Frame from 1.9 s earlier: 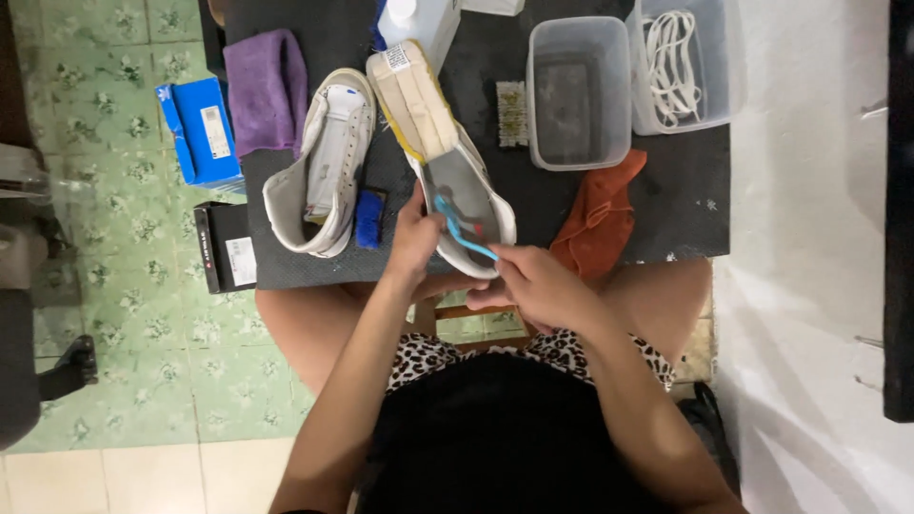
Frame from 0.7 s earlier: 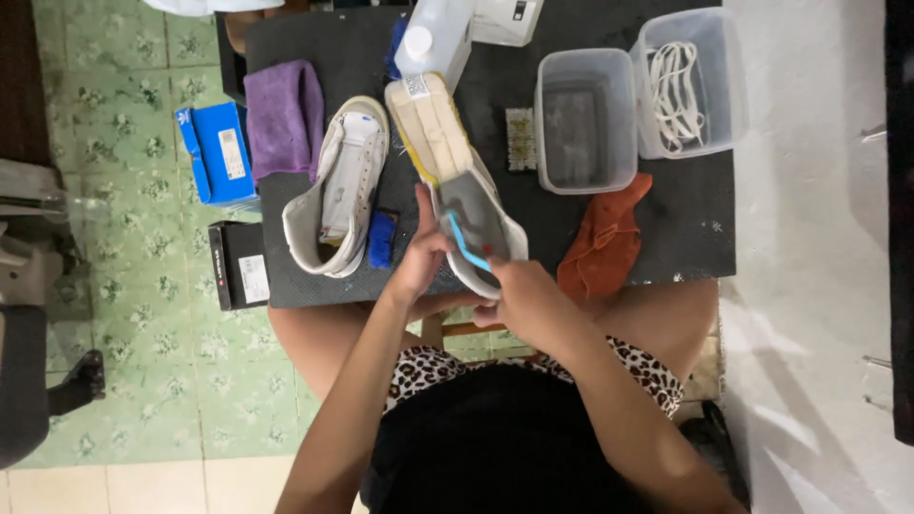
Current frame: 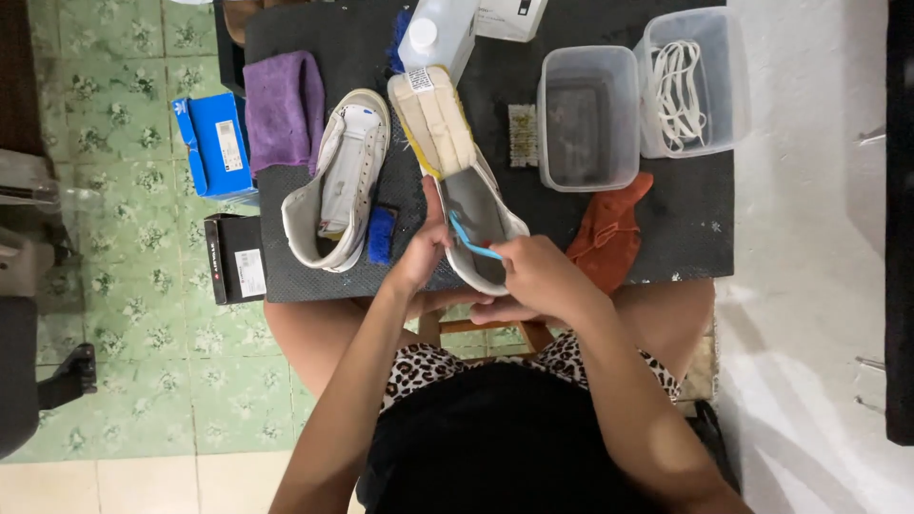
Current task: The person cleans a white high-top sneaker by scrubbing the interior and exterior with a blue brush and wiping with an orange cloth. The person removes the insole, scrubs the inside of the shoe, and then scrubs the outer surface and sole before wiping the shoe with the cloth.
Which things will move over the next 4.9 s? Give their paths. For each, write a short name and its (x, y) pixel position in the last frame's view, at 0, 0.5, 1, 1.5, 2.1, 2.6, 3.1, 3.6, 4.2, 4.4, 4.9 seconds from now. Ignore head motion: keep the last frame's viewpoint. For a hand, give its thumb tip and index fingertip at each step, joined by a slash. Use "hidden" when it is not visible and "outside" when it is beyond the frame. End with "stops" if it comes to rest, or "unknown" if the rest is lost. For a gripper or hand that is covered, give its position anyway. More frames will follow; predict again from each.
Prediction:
white high-top sneaker: (461, 196) (460, 196) (459, 194) (454, 192) (460, 197) (467, 210) (462, 242) (462, 237) (462, 234) (460, 230) (472, 223)
light blue long-handled brush: (483, 251) (480, 251) (473, 241) (473, 244) (474, 257) (499, 264) (510, 283) (511, 279) (510, 279) (509, 284) (528, 257)
left hand: (454, 248)/(427, 180) (454, 247)/(428, 180) (448, 220)/(424, 177) (447, 166)/(430, 153) (444, 150)/(420, 153) (454, 170)/(442, 157) (456, 247)/(460, 231) (473, 264)/(470, 252) (470, 259)/(455, 221) (468, 261)/(466, 246) (504, 194)/(492, 197)
right hand: (510, 269)/(509, 282) (503, 278)/(483, 264) (486, 259)/(484, 271) (484, 264)/(477, 266) (491, 280)/(481, 284) (509, 293)/(491, 268) (525, 321)/(522, 282) (525, 310)/(520, 277) (527, 309)/(518, 276) (526, 315)/(516, 284) (552, 315)/(533, 275)

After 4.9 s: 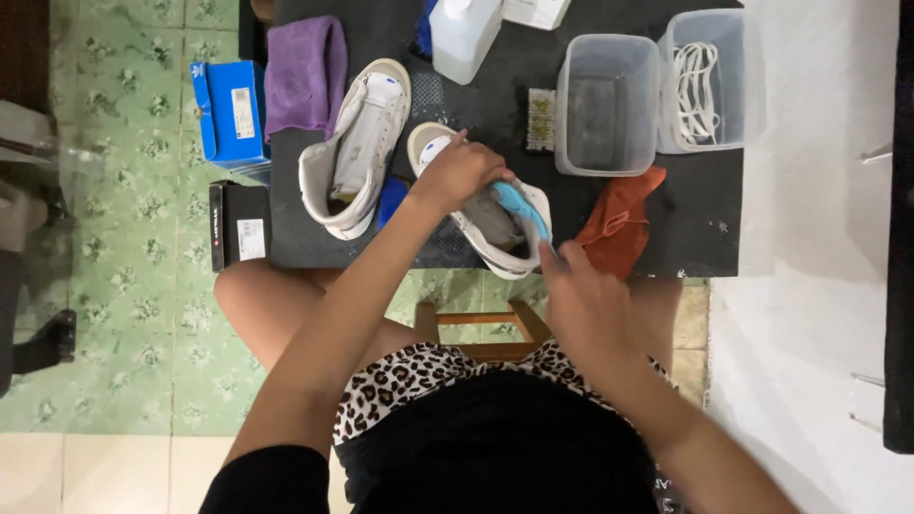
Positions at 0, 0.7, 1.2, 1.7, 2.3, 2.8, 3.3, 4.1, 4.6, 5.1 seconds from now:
white high-top sneaker: (480, 203) (484, 203) (481, 206) (479, 208) (479, 208) (475, 207) (475, 200) (499, 179) (494, 177) (474, 179)
light blue long-handled brush: (538, 228) (534, 197) hidden hidden hidden (622, 222) (534, 260) (513, 236) (515, 232) (613, 166)
left hand: (514, 174)/(502, 178) (518, 167)/(499, 178) (504, 168)/(495, 178) (494, 167)/(487, 177) (502, 173)/(502, 168) (520, 240)/(522, 227) (378, 134)/(376, 115) (460, 92)/(458, 71) (438, 85)/(444, 64) (501, 236)/(496, 234)
right hand: (559, 289)/(542, 248) (558, 212)/(560, 220) (521, 182)/(549, 204) (511, 179)/(542, 194) (528, 199)/(552, 218) (674, 245)/(640, 221) (573, 283)/(548, 256) (542, 248)/(544, 267) (535, 256)/(529, 265) (642, 201)/(625, 188)

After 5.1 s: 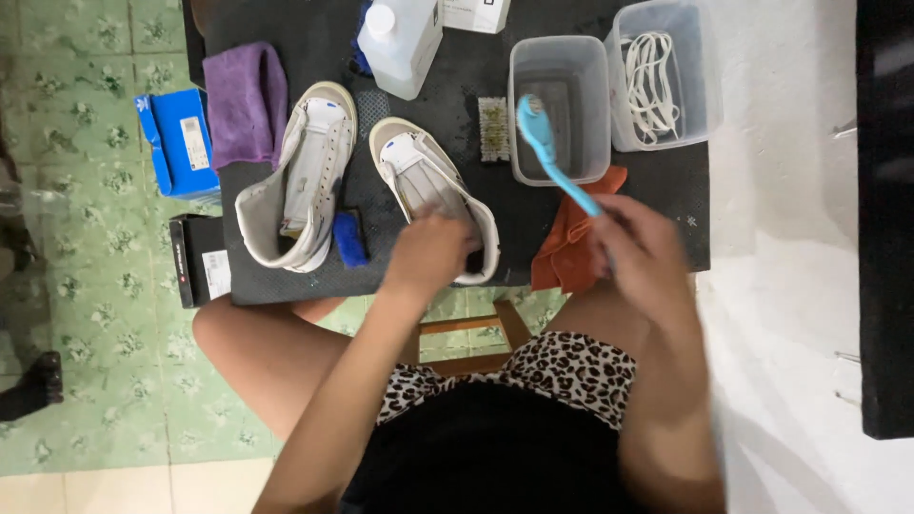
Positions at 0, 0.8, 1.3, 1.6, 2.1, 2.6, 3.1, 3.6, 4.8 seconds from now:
white high-top sneaker: (434, 197) (430, 197) (414, 204) (417, 198) (436, 169) (432, 192) (469, 218) (491, 163) (424, 193)
light blue long-handled brush: (566, 181) (519, 197) (571, 249) (560, 265) (584, 249) (578, 285) (605, 268) (646, 242) (561, 210)
left hand: (467, 253)/(462, 251) (474, 204)/(440, 174) (421, 308)/(442, 196) (417, 322)/(434, 179) (460, 301)/(481, 159) (463, 338)/(483, 194) (476, 369)/(505, 242) (528, 320)/(530, 230) (459, 284)/(454, 192)
right hand: (598, 217)/(581, 203) (528, 234)/(524, 206) (563, 299)/(558, 274) (559, 287)/(541, 271) (589, 227)/(613, 321) (570, 295)/(559, 310) (600, 287)/(621, 267) (638, 263)/(667, 258) (534, 239)/(592, 204)

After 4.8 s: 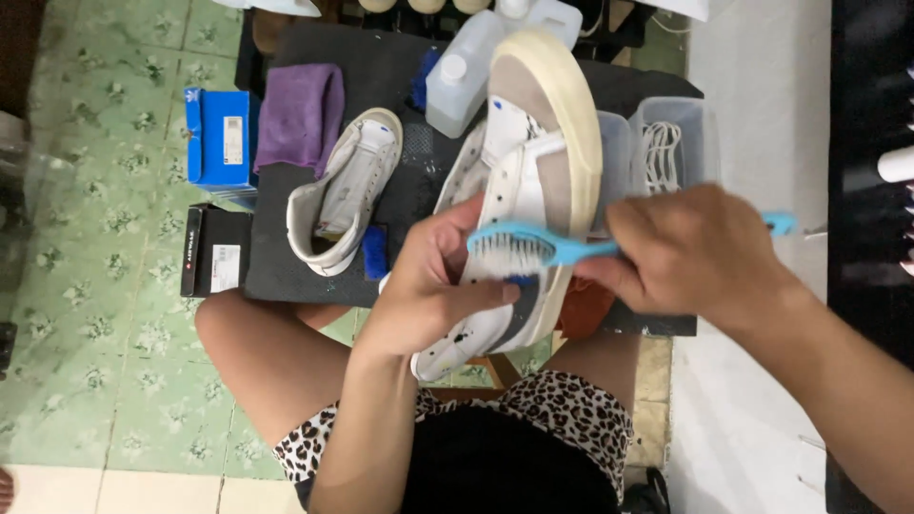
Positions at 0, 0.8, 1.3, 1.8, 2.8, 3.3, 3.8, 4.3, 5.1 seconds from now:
white high-top sneaker: (514, 207) (532, 213) (546, 228) (569, 237) (548, 224) (540, 232) (552, 222) (565, 225) (584, 227)
light blue long-handled brush: (607, 247) (648, 223) (661, 231) (708, 279) (658, 250) (653, 256) (601, 338) (597, 355) (712, 193)
left hand: (529, 290)/(540, 211) (545, 311)/(561, 222) (553, 318)/(583, 250) (580, 330)/(600, 238) (514, 360)/(577, 225) (497, 366)/(557, 213) (440, 235)/(563, 203) (445, 244)/(572, 213) (547, 342)/(606, 253)
right hand: (584, 267)/(631, 247) (642, 237)/(673, 253) (638, 248)/(653, 265) (698, 294)/(717, 309) (655, 266)/(670, 279) (635, 277)/(675, 274) (572, 367)/(605, 326) (575, 377)/(602, 336) (607, 247)/(686, 266)

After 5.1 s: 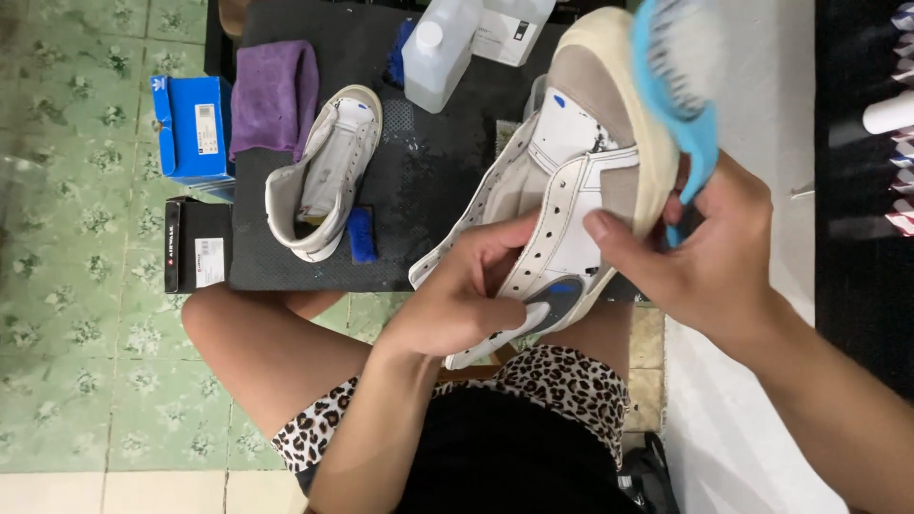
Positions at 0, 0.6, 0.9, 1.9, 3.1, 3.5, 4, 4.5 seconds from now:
white high-top sneaker: (568, 193) (550, 185) (557, 193) (559, 190) (470, 183) (482, 180) (481, 188) (524, 173)
light blue long-handled brush: (697, 143) (658, 217) (624, 266) (629, 260) (560, 237) stops
orange cloth: hidden hidden hidden hidden (581, 254) (588, 257) (594, 255) (753, 253)
left hand: (536, 313)/(592, 217) (528, 288)/(555, 197) (534, 304)/(561, 218) (533, 302)/(564, 231) (458, 277)/(464, 188) (466, 276)/(474, 187) (470, 275)/(475, 179) (494, 304)/(523, 177)
right hand: (593, 212)/(674, 226) (632, 239)/(641, 224) (609, 271)/(641, 288) (615, 269)/(636, 282) (582, 242)/(598, 250) (607, 237)/(609, 236) (612, 242)/(612, 227) (793, 270)/(802, 264)

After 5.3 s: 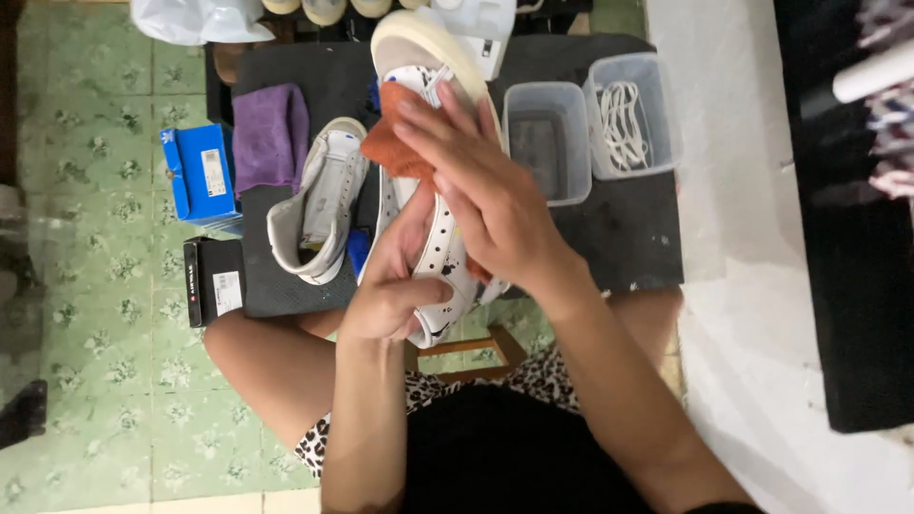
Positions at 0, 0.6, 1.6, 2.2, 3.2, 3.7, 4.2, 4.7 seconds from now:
white high-top sneaker: (436, 186) (425, 189) (437, 180) (431, 162) (411, 159) (454, 185) (442, 176) (492, 216)
light blue long-handled brush: (520, 237) (520, 237) (520, 237) (520, 237) (520, 237) (546, 220) (564, 208) (560, 198)
orange cloth: (417, 154) (414, 110) (471, 156) (434, 214) (553, 257) (630, 231) stops
left hand: (458, 295)/(468, 167) (439, 294)/(440, 165) (463, 293)/(462, 173) (440, 287)/(419, 166) (403, 275)/(405, 133) (426, 279)/(442, 167) (425, 284)/(441, 170) (461, 331)/(506, 233)
right hand: (441, 172)/(403, 125) (446, 114)/(411, 52) (516, 169)/(500, 108) (460, 283)/(423, 235) (588, 239)/(573, 218) (519, 245)/(529, 231) (582, 241)/(574, 237) (591, 248)/(594, 239)

